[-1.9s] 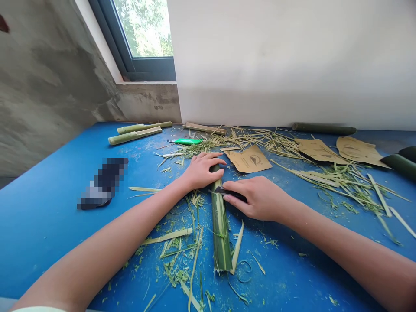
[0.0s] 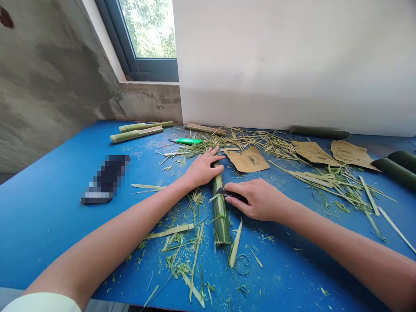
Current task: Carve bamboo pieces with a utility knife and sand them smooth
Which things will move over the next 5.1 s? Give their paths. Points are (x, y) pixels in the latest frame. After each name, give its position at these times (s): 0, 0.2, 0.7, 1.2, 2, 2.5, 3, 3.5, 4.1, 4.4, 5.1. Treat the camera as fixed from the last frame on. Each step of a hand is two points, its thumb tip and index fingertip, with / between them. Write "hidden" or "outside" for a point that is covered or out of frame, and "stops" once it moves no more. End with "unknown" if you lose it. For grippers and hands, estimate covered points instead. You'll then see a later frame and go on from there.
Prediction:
green bamboo tube, partly peeled: (220, 203) (220, 206) (219, 204) (222, 218) (223, 222) (221, 215) (220, 210) (221, 210) (219, 206) (220, 209) (221, 214)
black utility knife: (233, 195) (236, 202) (243, 241) (240, 191) (242, 199) (238, 203) (238, 199) (240, 202) (238, 252) (243, 194) (237, 197)
left hand: (222, 168)/(226, 158) (222, 167)/(226, 158) (223, 167)/(226, 159) (228, 170)/(228, 169) (227, 172)/(228, 171) (225, 167)/(226, 164) (224, 170)/(227, 163) (225, 169)/(228, 161) (223, 169)/(227, 160) (224, 167)/(226, 164) (224, 169)/(226, 167)
right hand: (227, 200)/(226, 196) (229, 209)/(229, 207) (238, 238)/(237, 231) (232, 193)/(231, 187) (232, 203)/(231, 202) (230, 207)/(226, 203) (229, 202)/(229, 199) (231, 206)/(233, 205) (234, 254)/(238, 247) (236, 196)/(234, 191) (230, 200)/(229, 197)

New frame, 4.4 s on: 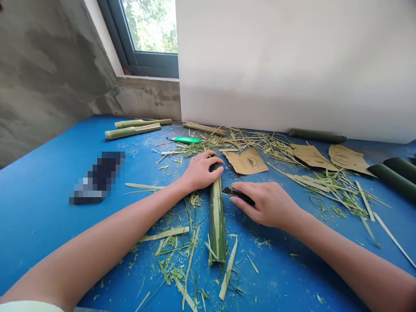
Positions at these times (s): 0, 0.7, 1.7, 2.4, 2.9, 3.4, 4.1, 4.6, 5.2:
green bamboo tube, partly peeled: (216, 211) (218, 216) (221, 211) (220, 230) (217, 230) (216, 230) (213, 229) (218, 213) (216, 213)
black utility knife: (240, 196) (234, 199) (245, 287) (235, 188) (235, 187) (235, 199) (232, 206) (234, 200) (236, 258)
left hand: (222, 168)/(225, 165) (223, 169)/(225, 168) (220, 166)/(223, 165) (225, 170)/(225, 173) (225, 170)/(224, 174) (223, 169)/(224, 174) (222, 167)/(222, 170) (222, 171)/(222, 159) (221, 170)/(221, 155)
right hand: (234, 199)/(232, 193) (227, 202)/(227, 199) outside/(237, 293) (229, 191)/(228, 186) (226, 189)/(227, 188) (226, 202)/(227, 199) (224, 212)/(226, 208) (226, 204)/(225, 199) (232, 265)/(239, 255)

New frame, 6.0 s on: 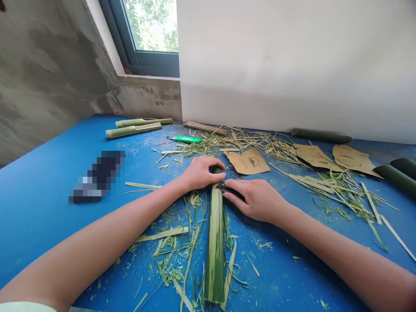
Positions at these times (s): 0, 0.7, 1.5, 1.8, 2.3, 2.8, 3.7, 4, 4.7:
green bamboo tube, partly peeled: (216, 230) (211, 229) (213, 225) (212, 223) (212, 207) (212, 204) (211, 204) (209, 203) (214, 205)
black utility knife: (233, 192) (232, 206) (230, 208) (229, 236) (228, 209) (227, 243) (226, 210) (228, 268) (229, 209)
left hand: (224, 174)/(225, 172) (222, 174)/(224, 171) (223, 177)/(225, 167) (223, 177)/(225, 167) (220, 166)/(219, 156) (217, 167)/(218, 155) stops
right hand: (225, 195)/(227, 193) (226, 209)/(227, 206) (223, 213)/(226, 211) (225, 244)/(230, 239) (222, 213)/(225, 210) (225, 255)/(228, 246) (221, 216)/(224, 214) (226, 269)/(230, 256) (224, 212)/(226, 210)

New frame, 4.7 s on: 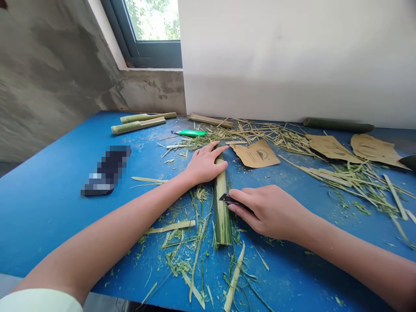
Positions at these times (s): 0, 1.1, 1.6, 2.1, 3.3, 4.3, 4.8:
green bamboo tube, partly peeled: (221, 199) (217, 193) (218, 200) (217, 198) (218, 199) (217, 197) (211, 191)
black utility knife: (237, 203) (244, 249) (233, 191) (238, 252) (254, 235) (241, 183) (236, 175)
brown sandpaper sheet: (255, 154) (255, 154) (255, 154) (255, 154) (252, 203) (252, 210) (247, 211)
left hand: (225, 162)/(228, 147) (219, 156)/(220, 146) (223, 161)/(225, 154) (221, 161)/(224, 154) (222, 161)/(224, 154) (220, 158)/(223, 149) (216, 156)/(220, 147)
right hand: (232, 206)/(233, 204) (242, 260)/(240, 245) (228, 194)/(228, 191) (235, 258)/(235, 243) (244, 244)/(225, 239) (238, 187)/(237, 181) (230, 179)/(230, 171)

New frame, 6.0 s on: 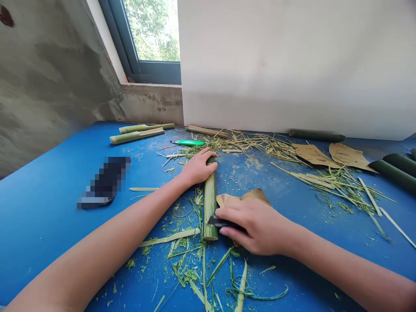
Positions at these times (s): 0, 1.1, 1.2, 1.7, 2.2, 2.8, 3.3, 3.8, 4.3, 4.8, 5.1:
green bamboo tube, partly peeled: (210, 200) (211, 201) (211, 201) (210, 197) (211, 198) (210, 197) (210, 198) (210, 204) (211, 206) (210, 210) (210, 210)
black utility knife: (227, 224) (227, 194) (228, 194) (225, 189) (226, 191) (227, 214) (229, 215) (235, 202) (234, 186) (226, 187) (227, 189)
left hand: (216, 164)/(218, 157) (217, 164)/(218, 158) (217, 164)/(218, 158) (214, 160)/(216, 158) (214, 168)/(217, 164) (214, 165)/(217, 162) (214, 165)/(217, 163) (218, 164)/(218, 168) stops
right hand: (222, 228)/(219, 222) (220, 198)/(216, 192) (221, 198)/(216, 191) (218, 193)/(216, 187) (219, 194)/(216, 188) (221, 222)/(218, 216) (222, 222)/(219, 215) (227, 208)/(224, 202) (227, 190)/(225, 183) (219, 190)/(218, 183) (219, 193)/(216, 187)

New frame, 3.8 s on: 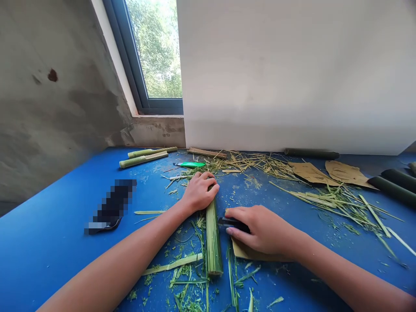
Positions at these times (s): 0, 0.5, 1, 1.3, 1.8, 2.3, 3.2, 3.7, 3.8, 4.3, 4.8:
black utility knife: (235, 224) (234, 208) (226, 208) (228, 211) (229, 231) (228, 216) (227, 233) (229, 214) (228, 214) (228, 216) (228, 217)
right hand: (228, 231)/(225, 224) (227, 212)/(225, 204) (220, 212)/(218, 205) (219, 215)/(216, 209) (222, 239)/(220, 234) (222, 220)/(220, 214) (221, 238)/(220, 233) (223, 218)/(221, 212) (223, 218)/(220, 213) (222, 221)/(223, 219) (222, 222)/(222, 217)

